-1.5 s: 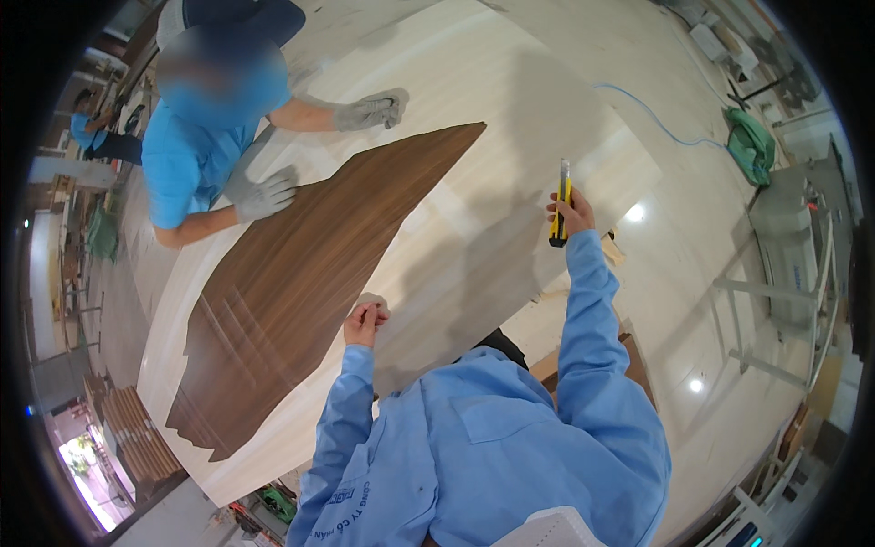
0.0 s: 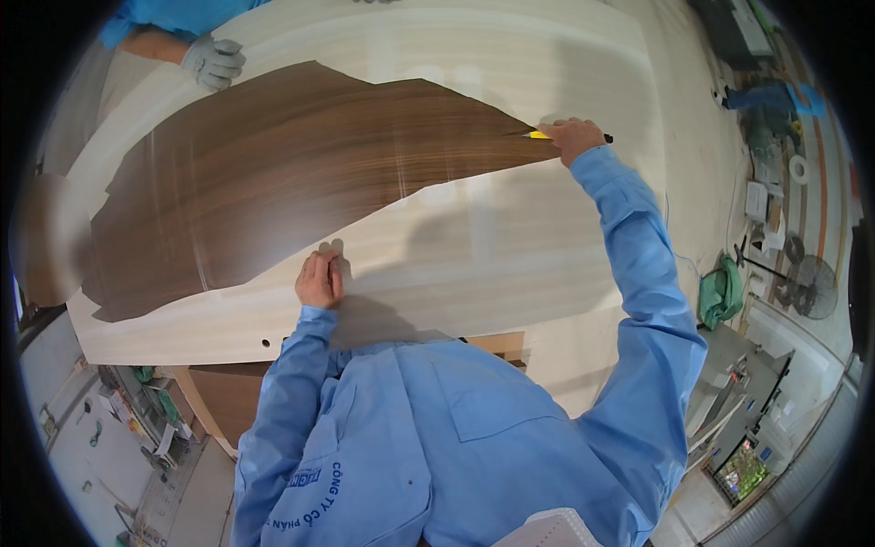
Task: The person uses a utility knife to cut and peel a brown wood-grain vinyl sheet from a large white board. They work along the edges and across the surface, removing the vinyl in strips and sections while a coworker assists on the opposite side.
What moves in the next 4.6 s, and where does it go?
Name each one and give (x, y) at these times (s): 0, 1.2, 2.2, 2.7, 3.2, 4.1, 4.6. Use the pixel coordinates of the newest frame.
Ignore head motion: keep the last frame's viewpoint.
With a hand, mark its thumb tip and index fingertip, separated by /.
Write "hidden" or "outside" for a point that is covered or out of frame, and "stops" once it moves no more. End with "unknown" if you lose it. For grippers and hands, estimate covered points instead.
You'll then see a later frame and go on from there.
yellow utility knife: (550, 135) (592, 205) (592, 209) (592, 211) (555, 219) (567, 219) (562, 206)
brown wood-grain vinyl strip with beige backing: (479, 139) (486, 121) (529, 154) (502, 138) (507, 153) (406, 129) (317, 156)
left hand: (333, 265)/(334, 254) (543, 141)/(524, 145) (545, 147)/(526, 150) (344, 43)/(341, 31) (500, 148)/(521, 151) (360, 162)/(349, 184) (282, 192)/(292, 205)
right hand: (564, 141)/(543, 130) (601, 205)/(606, 199) (601, 208)/(606, 203) (602, 208)/(606, 205) (551, 205)/(569, 204) (564, 203)/(572, 207) (551, 197)/(568, 200)

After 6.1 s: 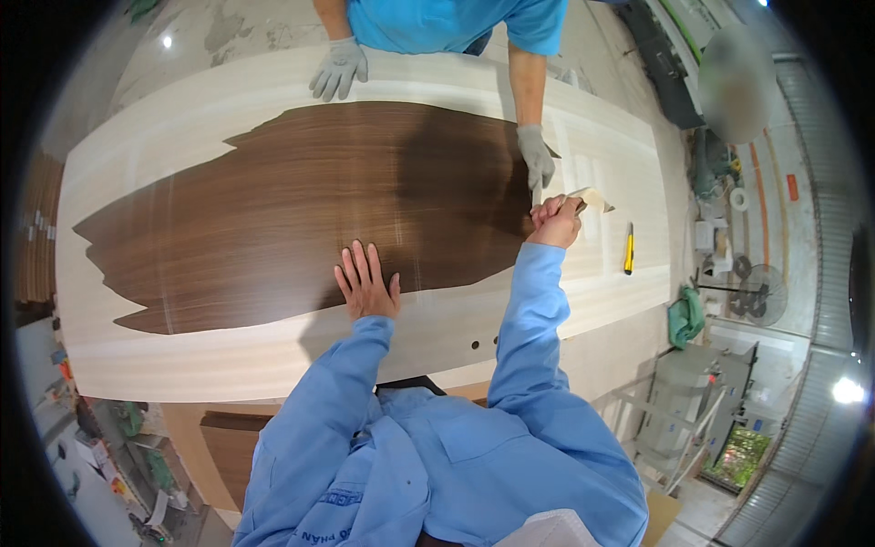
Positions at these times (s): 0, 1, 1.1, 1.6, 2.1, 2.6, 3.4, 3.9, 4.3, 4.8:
yellow utility knife: (629, 250) (629, 250) (629, 250) (629, 250) (629, 250) (629, 252) (628, 255) (628, 259) (581, 266) (556, 227)
brown wood-grain vinyl strip with beige backing: (561, 200) (552, 205) (553, 205) (551, 221) (540, 213) (540, 221) (564, 200) stops
left hand: (398, 276)/(372, 246) (250, 288)/(232, 255) (251, 289)/(233, 255) unknown
right hand: (578, 197)/(556, 214) (572, 198)/(552, 212) (576, 203)/(556, 215) (576, 210)/(556, 220) (553, 208)/(529, 225) (566, 236)/(549, 238) (622, 265)/(631, 267) (622, 259)/(625, 264) (588, 270)/(570, 268) (558, 234)/(570, 221)

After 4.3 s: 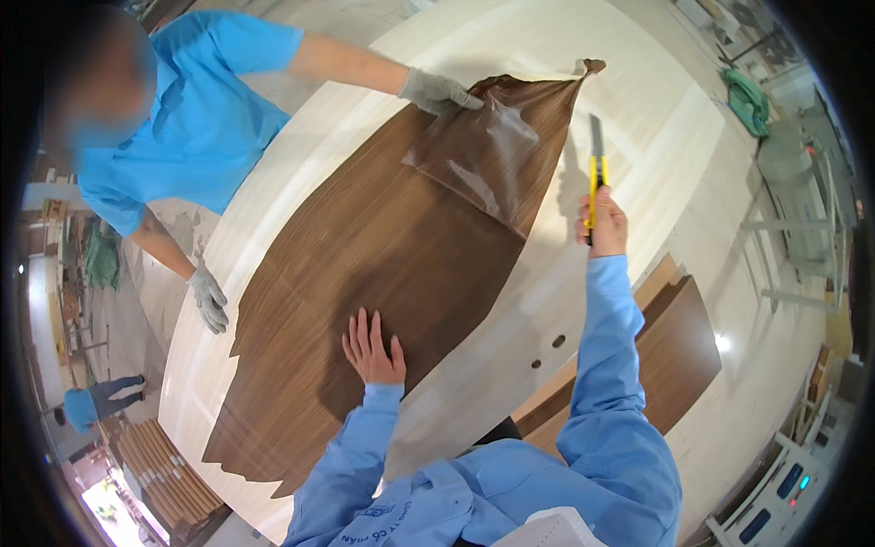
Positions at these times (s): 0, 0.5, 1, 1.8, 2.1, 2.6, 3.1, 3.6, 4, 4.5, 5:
yellow utility knife: (596, 181) (512, 181) (497, 176) (431, 224) (435, 220) (417, 261) (338, 367) (285, 464) (271, 494) (467, 459) (565, 309)
brown wood-grain vinyl strip with beige backing: (503, 142) (503, 142) (503, 142) (503, 142) (503, 142) (503, 142) (503, 142) (503, 142) (503, 142) (503, 142) (467, 239)
left hand: (393, 340)/(375, 316) (386, 285)/(376, 263) (390, 282)/(379, 261) (260, 479)/(250, 477) (281, 488)/(268, 484) (280, 488)/(266, 485) (276, 511)/(266, 505) (282, 512)/(269, 508) (280, 513)/(269, 507) (287, 466)/(281, 459) (462, 273)/(426, 237)
right hand: (602, 187)/(582, 198) (529, 185)/(534, 153) (513, 163)/(506, 157) (457, 222)/(460, 201) (473, 199)/(469, 198) (465, 217)/(461, 235) (385, 327)/(386, 323) (301, 458)/(301, 436) (271, 514)/(265, 497) (470, 443)/(477, 441) (547, 313)/(559, 306)

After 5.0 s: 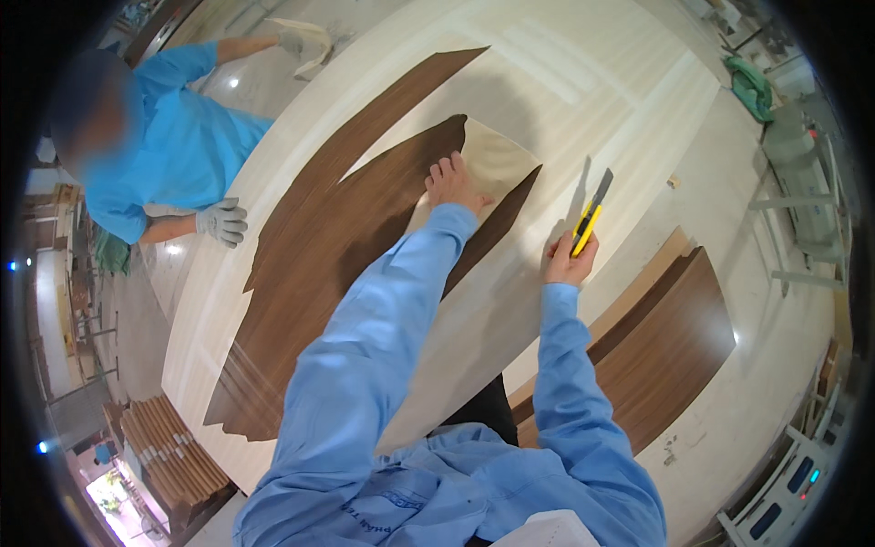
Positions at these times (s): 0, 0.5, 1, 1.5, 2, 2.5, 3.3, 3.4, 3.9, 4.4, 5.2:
yellow utility knife: (587, 223) (587, 222) (588, 223) (527, 262) (525, 258) (535, 265) (430, 182) (424, 184) (422, 177) (452, 146) (499, 91)
brown wood-grain vinyl strip with beige backing: (489, 167) (485, 217) (495, 220) (427, 194) (490, 209) (530, 131) stops
left hand: (486, 195)/(451, 160) (489, 172)/(477, 168) (493, 190)/(489, 190) (444, 70)/(428, 53) (447, 236)/(452, 235) (363, 307)/(338, 289) (375, 332)/(346, 324) (374, 334)/(346, 326) (442, 293)/(409, 307) (435, 301)/(406, 312) (438, 308)/(407, 322)
right hand: (569, 230)/(580, 227) (569, 230)/(579, 228) (576, 231)/(578, 229) (527, 278)/(530, 260) (512, 256)/(515, 233) (542, 280)/(535, 274) (447, 178)/(423, 176) (441, 177)/(418, 176) (435, 170)/(420, 167) (467, 135)/(452, 131) (513, 78)/(494, 82)

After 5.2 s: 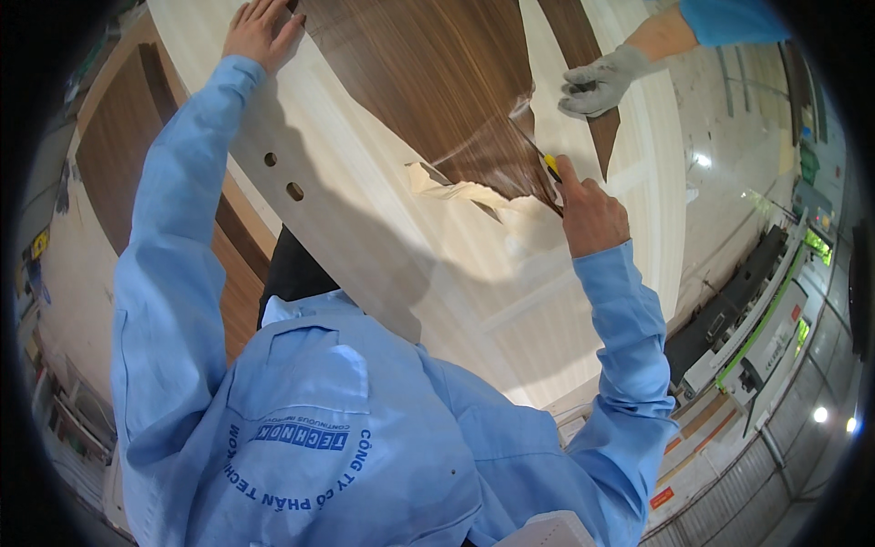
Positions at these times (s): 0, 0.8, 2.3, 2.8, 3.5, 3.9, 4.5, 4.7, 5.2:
yellow utility knife: (550, 164) (621, 257) (541, 311) (536, 304) (536, 286) (536, 286) (536, 286) (544, 274) (549, 186)
brown wood-grain vinyl strip with beige backing: (485, 185) (485, 185) (445, 214) (425, 182) (401, 95) (397, 96) (406, 88) (411, 69) (429, 118)
left hand: (295, 20)/outside (361, 71)/(362, 25) (388, 291)/(376, 269) (356, 236)/(359, 210) (317, 109)/(313, 85) (325, 115)/(318, 91) (311, 124)/(314, 88) (263, 4)/outside (487, 91)/(472, 86)
right hand: (562, 187)/(564, 162) (610, 263)/(622, 244) (541, 306)/(539, 295) (542, 298)/(531, 289) (595, 158)/(591, 170) (626, 129)/(627, 150) (617, 229)/(630, 238) (521, 275)/(546, 281) (521, 183)/(534, 173)

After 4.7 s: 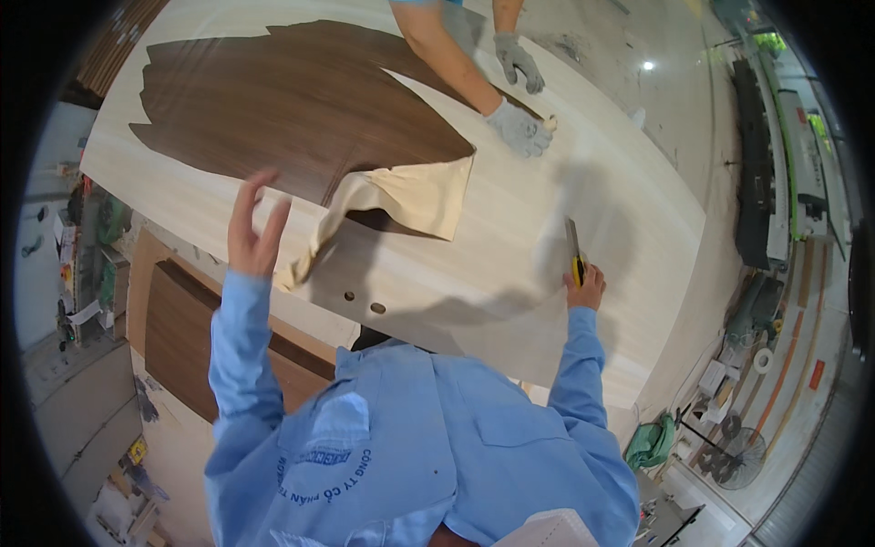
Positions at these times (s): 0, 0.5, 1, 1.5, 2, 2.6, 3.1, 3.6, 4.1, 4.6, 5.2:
yellow utility knife: (577, 263) (526, 204) (495, 182) (519, 208) (519, 215) (521, 216) (484, 251) (483, 260) (495, 275) (479, 268) (287, 244)
brown wood-grain vinyl strip with beige backing: (396, 197) (428, 212) (428, 221) (440, 236) (411, 234) (379, 247) (389, 247) (354, 234) (118, 192) (58, 270) (121, 227)
left hand: (283, 206)/(271, 174) (449, 170)/(438, 172) (453, 177)/(440, 183) (459, 193)/(444, 202) (439, 215)/(437, 207) (421, 235)/(413, 229) (441, 224)/(428, 233) (366, 219)/(348, 223) (41, 196)/(41, 202) (59, 252)/(54, 254) (132, 233)/(119, 239)
right hand: (566, 275)/(587, 266) (513, 214)/(517, 201) (485, 191)/(484, 181) (506, 192)/(497, 196) (503, 214)/(516, 209) (517, 215)/(527, 215) (485, 248)/(501, 257) (491, 262)/(505, 271) (515, 271)/(522, 285) (509, 273)/(511, 277) (318, 246)/(321, 244)

